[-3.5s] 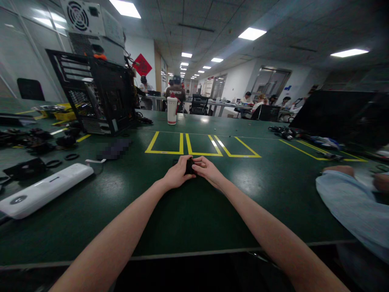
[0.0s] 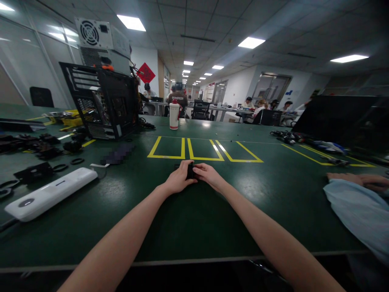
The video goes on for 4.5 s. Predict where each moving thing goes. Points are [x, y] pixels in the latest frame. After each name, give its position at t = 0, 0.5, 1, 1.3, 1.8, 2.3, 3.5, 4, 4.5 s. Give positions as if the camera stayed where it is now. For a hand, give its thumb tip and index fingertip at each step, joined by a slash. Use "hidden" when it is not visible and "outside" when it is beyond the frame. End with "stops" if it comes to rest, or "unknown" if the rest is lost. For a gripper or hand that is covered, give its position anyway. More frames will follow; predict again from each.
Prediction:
right hand: [194, 169]/[194, 167] [194, 168]/[194, 166] [195, 169]/[194, 166] [195, 175]/[195, 166] [195, 177]/[196, 167] [195, 174]/[195, 167] [196, 169]/[195, 167] [196, 171]/[195, 167] [196, 173]/[197, 167]

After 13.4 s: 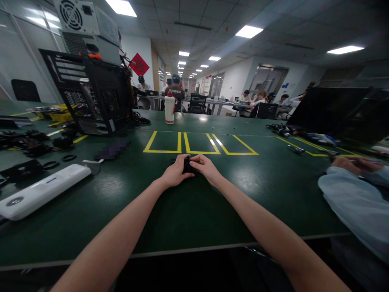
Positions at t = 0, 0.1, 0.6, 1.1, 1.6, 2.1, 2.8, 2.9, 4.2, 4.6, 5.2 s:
small black plastic part: [187, 165] [187, 165] [187, 165] [187, 164] [187, 164] [187, 165] [184, 162] [184, 162] hidden hidden [114, 188]
right hand: [192, 163]/[191, 160] [191, 164]/[190, 159] [192, 163]/[191, 160] [192, 163]/[191, 160] [191, 165]/[191, 160] [192, 164]/[192, 161] [192, 173]/[192, 160] [192, 174]/[192, 161] unknown

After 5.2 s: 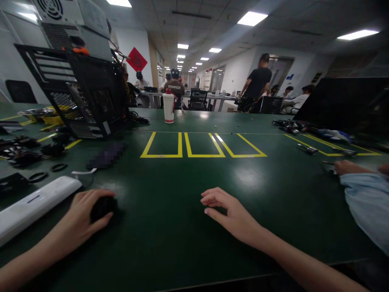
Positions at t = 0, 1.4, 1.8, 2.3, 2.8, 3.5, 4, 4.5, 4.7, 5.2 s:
small black plastic part: [104, 208] [187, 163] [188, 169] [189, 171] [188, 175] stops
left hand: [112, 215]/[117, 196] [187, 170]/[189, 152] [186, 176]/[189, 159] [195, 180]/[192, 160] [193, 185]/[193, 163] [191, 190]/[191, 165] stops
right hand: [208, 210]/[202, 204] [194, 165]/[191, 159] [195, 170]/[191, 163] [194, 170]/[191, 166] [195, 179]/[194, 170] [194, 186]/[193, 173] [192, 175]/[189, 171] stops

